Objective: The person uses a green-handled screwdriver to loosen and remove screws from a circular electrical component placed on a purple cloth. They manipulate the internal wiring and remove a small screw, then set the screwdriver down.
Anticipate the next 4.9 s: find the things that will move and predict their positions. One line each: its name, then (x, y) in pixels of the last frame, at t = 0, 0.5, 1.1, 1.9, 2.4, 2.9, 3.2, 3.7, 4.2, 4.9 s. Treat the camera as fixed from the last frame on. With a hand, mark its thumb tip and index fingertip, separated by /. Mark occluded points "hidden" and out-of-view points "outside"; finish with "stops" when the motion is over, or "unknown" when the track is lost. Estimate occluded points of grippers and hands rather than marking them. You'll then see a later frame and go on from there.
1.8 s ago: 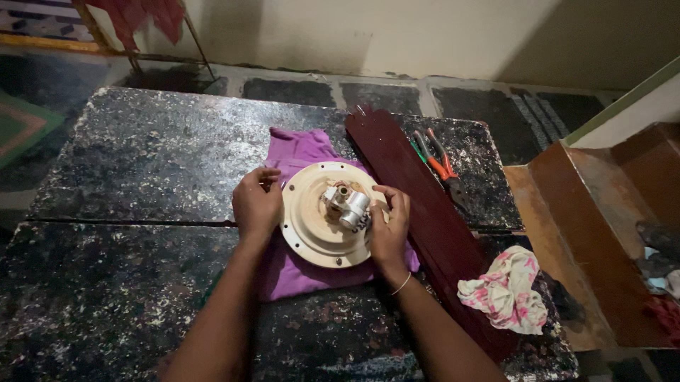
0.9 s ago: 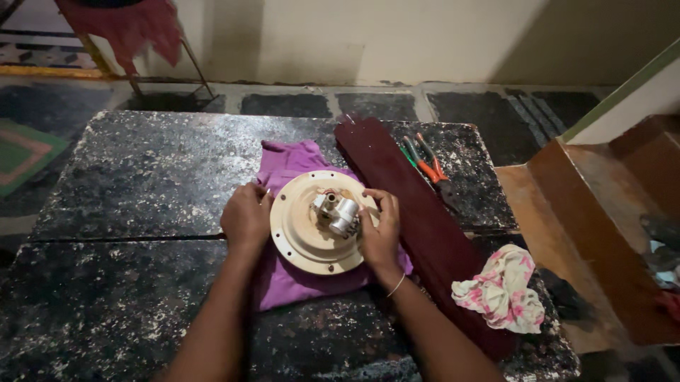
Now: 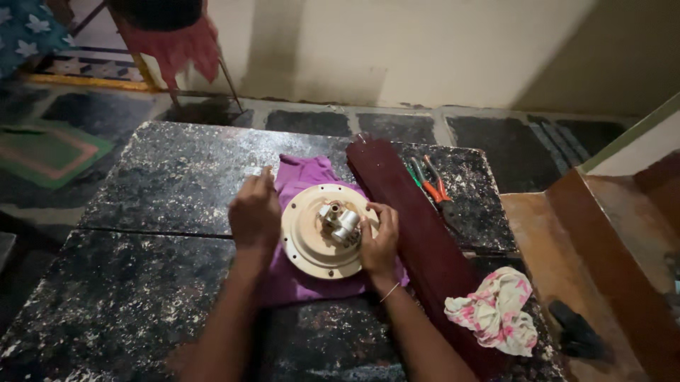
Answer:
large green-handled screwdriver with yellow shaft: (254, 253) (285, 239) (350, 258) (407, 237) (435, 232) (431, 233) (428, 232) (424, 233) (439, 230) (419, 221)
left hand: (271, 179)/(269, 168) (227, 179)/(238, 171) (285, 200)/(295, 192) (304, 199)/(303, 191) (346, 236)/(335, 196) (340, 236)/(331, 179) (319, 216)/(321, 178) (333, 227)/(329, 193) (326, 219)/(320, 187) (301, 209)/(287, 217)
right hand: (363, 214)/(368, 202) (372, 223)/(376, 207) (336, 251)/(345, 235) (393, 222)/(392, 212) (417, 218)/(451, 210) (415, 214)/(449, 206) (411, 215)/(444, 205) (405, 217)/(435, 207) (424, 211)/(454, 203) (401, 207)/(463, 202)

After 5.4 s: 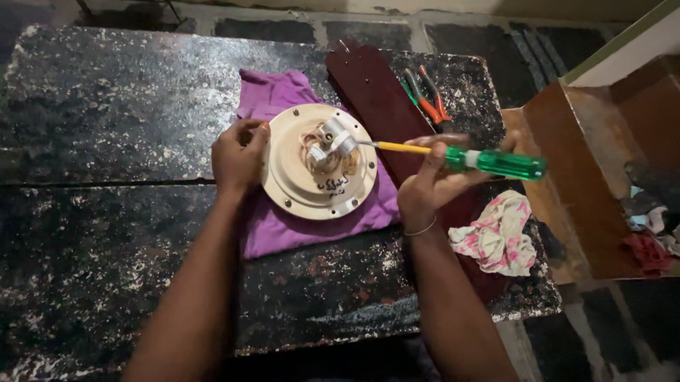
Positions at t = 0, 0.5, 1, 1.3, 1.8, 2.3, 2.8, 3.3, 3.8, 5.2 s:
large green-handled screwdriver with yellow shaft: (446, 155) (428, 176) (435, 176) (433, 175) (439, 170) (408, 176) (387, 132) (362, 125) (243, 96) (238, 112)
small green screwdriver: (411, 97) (411, 97) (411, 97) (411, 97) (411, 97) (411, 97) (411, 97) (411, 97) (411, 97) (400, 148)
left hand: (265, 126)/(261, 124) (267, 126)/(265, 123) (267, 125)/(266, 125) (267, 124)/(266, 123) (264, 121)/(263, 117) (364, 201)/(362, 179) (343, 168)/(347, 154) (327, 152)/(347, 155) (245, 129)/(239, 124) (247, 132)/(233, 133)
right hand: (439, 139)/(511, 141) (417, 161)/(476, 136) (425, 169)/(493, 142) (421, 170)/(489, 140) (430, 172)/(466, 135) (391, 166)/(415, 137) (408, 143)/(386, 146) (404, 140)/(412, 127) (436, 131)/(436, 125) (380, 172)/(387, 155)

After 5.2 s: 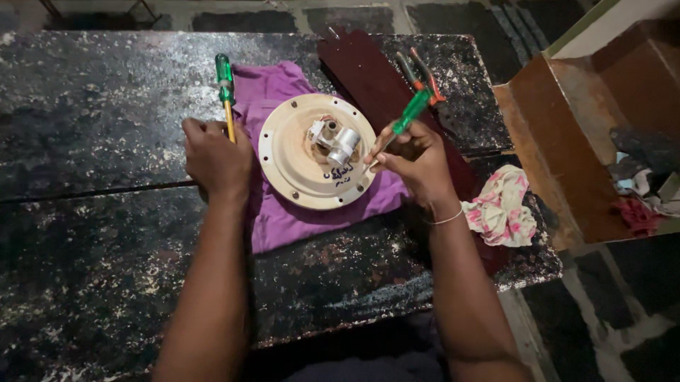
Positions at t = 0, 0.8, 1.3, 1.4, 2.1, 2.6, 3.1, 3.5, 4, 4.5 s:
small green screwdriver: (397, 129) (384, 147) (371, 153) (371, 155) (365, 163) (370, 155) (375, 157) (370, 160) (368, 163) (364, 173)
left hand: (238, 125)/(223, 127) (262, 119)/(260, 113) (263, 122)/(264, 114) (263, 122)/(265, 115) (259, 124)/(265, 117) stops
right hand: (378, 156)/(385, 138) (368, 151)/(400, 96) (358, 159)/(382, 109) (356, 161)/(379, 111) (358, 172)/(360, 139) (358, 158)/(375, 120) (362, 160)/(383, 124) (354, 164)/(375, 128) (352, 171)/(364, 137) (364, 180)/(353, 159)

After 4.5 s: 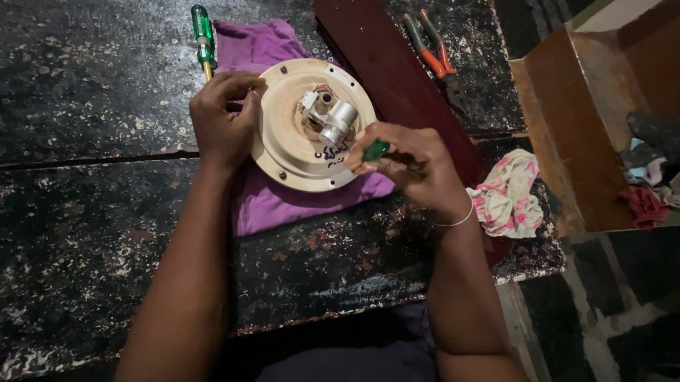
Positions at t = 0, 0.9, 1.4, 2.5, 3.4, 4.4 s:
small green screwdriver: (371, 154) (374, 142) (376, 140) (374, 141) (380, 136) (367, 138)
right hand: (370, 160)/(359, 137) (375, 142)/(380, 106) (381, 134)/(385, 101) (370, 155)/(382, 113) (380, 130)/(397, 89) (364, 134)/(368, 112)

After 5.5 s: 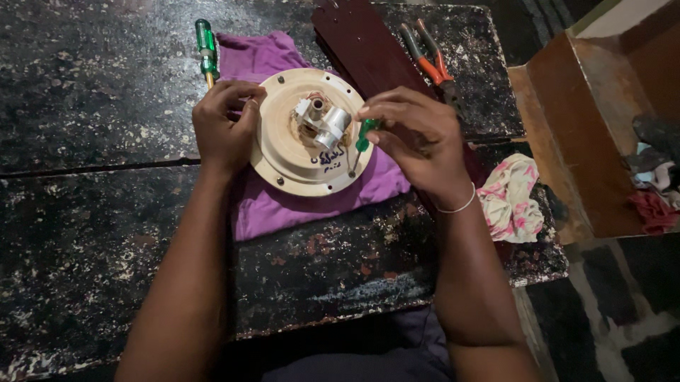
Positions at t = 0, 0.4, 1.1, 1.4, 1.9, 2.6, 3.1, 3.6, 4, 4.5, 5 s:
large green-handled screwdriver with yellow shaft: (208, 73) (208, 73) (208, 73) (208, 73) (208, 73) (226, 29) (397, 119) (448, 74) (449, 67) (408, 90) (397, 102)
small green screwdriver: (362, 143) (362, 148) (365, 142) (367, 142) (482, 68) (474, 102) (484, 125) stops
left hand: (251, 101)/(260, 91) (253, 101)/(260, 90) (253, 100)/(260, 90) (253, 101)/(260, 90) (217, 106)/(192, 95) (227, 86)/(231, 74) (348, 150)/(353, 125) (266, 138)/(290, 108) (327, 152)/(324, 142) (211, 87)/(238, 95) (210, 82)/(236, 94)
right hand: (364, 135)/(360, 116) (360, 144)/(364, 135) (367, 142)/(364, 111) (360, 138)/(365, 119) (483, 55)/(495, 48) (467, 116)/(479, 110) (363, 144)/(357, 120) (421, 91)/(414, 92) (425, 84)/(419, 90) (381, 111)/(383, 116) (371, 123)/(372, 121)

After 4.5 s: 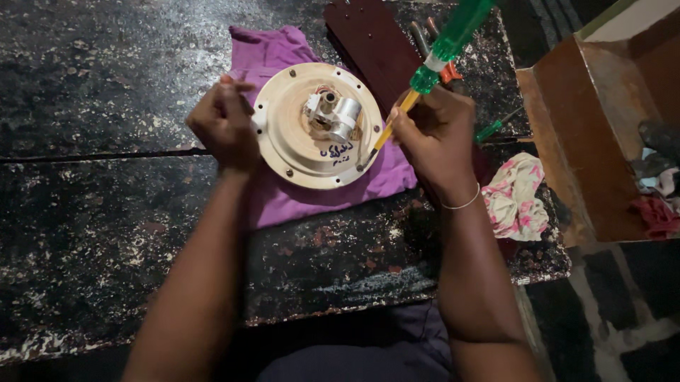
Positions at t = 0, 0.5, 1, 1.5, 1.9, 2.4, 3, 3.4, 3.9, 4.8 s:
large green-handled screwdriver with yellow shaft: (421, 87) (410, 99) (412, 101) (413, 107) (417, 110) (401, 101) (393, 127) (405, 116) (401, 112) (415, 111)
right hand: (393, 108)/(395, 113) (383, 119)/(385, 117) (385, 119)/(386, 120) (382, 126)/(384, 128) (376, 133)/(387, 127) (381, 132)/(421, 47) (373, 144)/(381, 113) (378, 136)/(390, 98) (383, 127)/(396, 76) (394, 126)/(412, 75)

